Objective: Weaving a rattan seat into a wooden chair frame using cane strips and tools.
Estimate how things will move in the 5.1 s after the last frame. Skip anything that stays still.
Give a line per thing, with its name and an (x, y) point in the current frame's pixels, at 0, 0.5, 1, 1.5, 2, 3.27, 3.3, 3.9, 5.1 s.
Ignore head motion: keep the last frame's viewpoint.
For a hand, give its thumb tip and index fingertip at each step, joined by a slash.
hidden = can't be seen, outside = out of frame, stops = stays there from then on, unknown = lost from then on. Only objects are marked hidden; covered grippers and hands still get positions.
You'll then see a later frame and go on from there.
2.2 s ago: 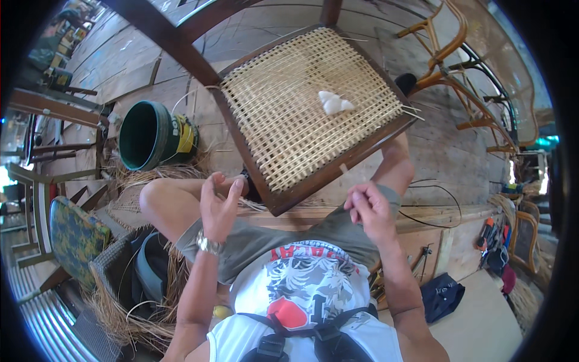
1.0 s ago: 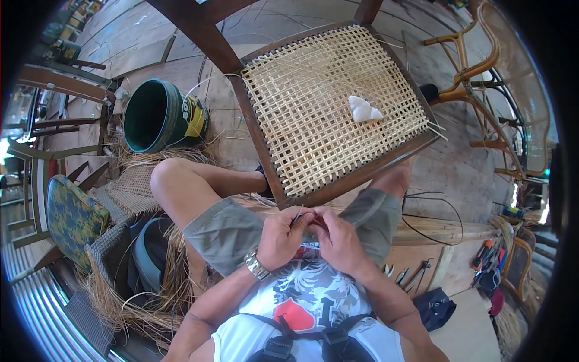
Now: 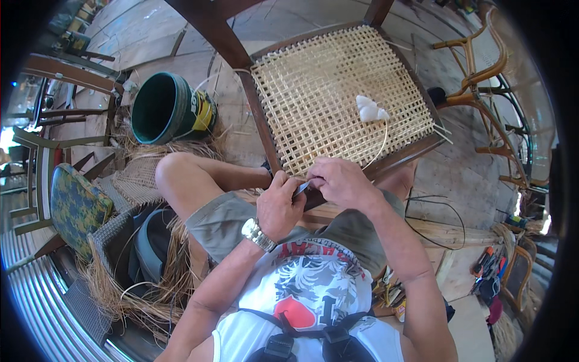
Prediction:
small metal blade tool: (301, 188) (300, 181) (308, 177) (317, 173) hidden hidden hidden (305, 168) (265, 156)
loose rattan cane strip: (380, 152) (418, 172) (407, 170) (409, 172) (408, 171) (407, 184) (408, 182) (324, 165) (313, 168)
left hand: (300, 193)/(299, 182) (295, 187)/(286, 188) (308, 183)/(297, 183) (314, 177)/(302, 179) (313, 178)/(301, 179) (321, 172)/(308, 173) (322, 172)/(309, 173) (299, 172)/(291, 174) (300, 170)/(287, 173)
right hand: (317, 178)/(314, 172) (360, 182)/(361, 179) (341, 178)/(345, 178) (349, 176)/(353, 178) (346, 173)/(350, 174) (343, 180)/(348, 178) (345, 181)/(350, 178) (337, 167)/(336, 166) (325, 176)/(330, 175)

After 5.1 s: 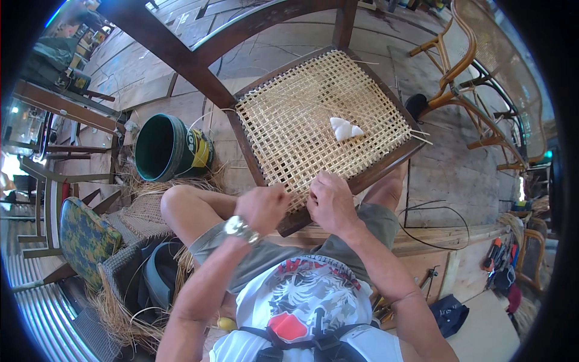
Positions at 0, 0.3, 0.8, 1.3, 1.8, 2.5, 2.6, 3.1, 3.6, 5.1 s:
small metal blade tool: (249, 185) (235, 182) (291, 196) hidden hidden hidden hidden hidden hidden hidden
loose rattan cane strip: (299, 193) (286, 177) (302, 190) (307, 187) (297, 187) (271, 177) (277, 171) (298, 187) (292, 192) (306, 184)
left hand: (287, 195)/(276, 200) (255, 178)/(239, 180) (283, 199)/(279, 199) (287, 199)/(281, 199) (287, 186)/(284, 199) (253, 178)/(239, 179) (257, 175)/(248, 179) (273, 196)/(269, 198) (277, 191)/(270, 196) (270, 192)/(269, 192)
right hand: (311, 198)/(316, 196) (297, 187)/(297, 178) (308, 186)/(315, 185) (316, 182)/(320, 183) (304, 191)/(309, 190) (282, 172)/(274, 177) (283, 178)/(282, 184) (304, 182)/(310, 184) (293, 192)/(299, 191) (298, 194)/(301, 191)

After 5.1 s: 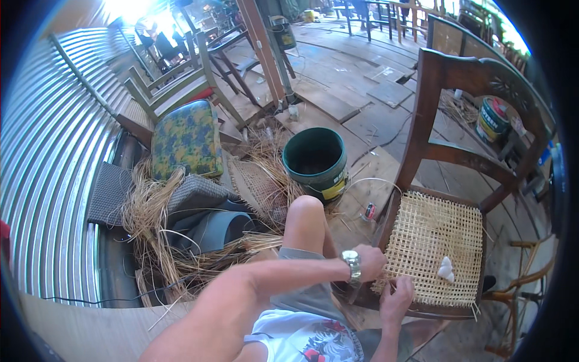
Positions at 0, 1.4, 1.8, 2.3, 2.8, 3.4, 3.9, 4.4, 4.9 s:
small metal blade tool: hidden (307, 324) (339, 316) (356, 312) (365, 309) hidden hidden hidden hidden
loose rattan cane strip: (387, 281) hidden hidden hidden hidden (406, 304) stops
left hand: (374, 267)/(371, 266) outside outside (378, 298)/(371, 303) (367, 313)/(362, 309) (357, 242)/(361, 251) (357, 245)/(352, 238) (365, 253)/(363, 241) (366, 250)/(363, 240)
right hand: (388, 284)/(392, 284) (391, 284)/(394, 283) (388, 286)/(391, 286) (391, 281)/(392, 282) (392, 293)/(395, 286) (480, 298)/(482, 293) (476, 317)/(478, 314) (475, 321)/(474, 313) (475, 318)/(474, 310)

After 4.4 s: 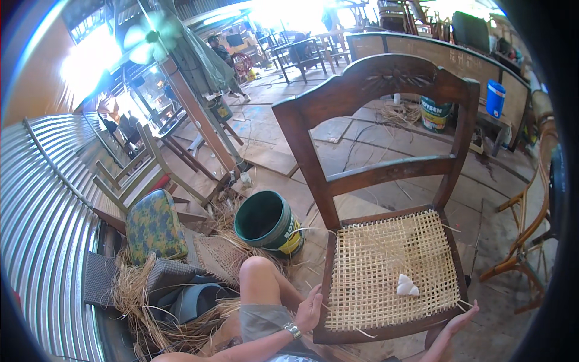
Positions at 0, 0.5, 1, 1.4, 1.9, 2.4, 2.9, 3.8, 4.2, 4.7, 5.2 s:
left hand: (319, 295)/(318, 284) (321, 292)/(319, 283) (322, 293)/(319, 284) (322, 292)/(320, 283) (323, 293)/(320, 283) (328, 307)/(324, 292) (270, 266)/(253, 250) (165, 178)/(163, 175) (216, 206)/(213, 184) (273, 302)/(288, 292) (263, 351)/(250, 345)
right hand: (477, 309)/(476, 301) (477, 307)/(476, 298) (477, 308)/(476, 299) (477, 308)/(475, 298) (476, 309)/(473, 298) (480, 310)/(475, 298) (460, 288)/(453, 288) (453, 318)/(468, 314) (447, 319)/(450, 311) (381, 314)/(401, 297) (415, 296)/(427, 281)

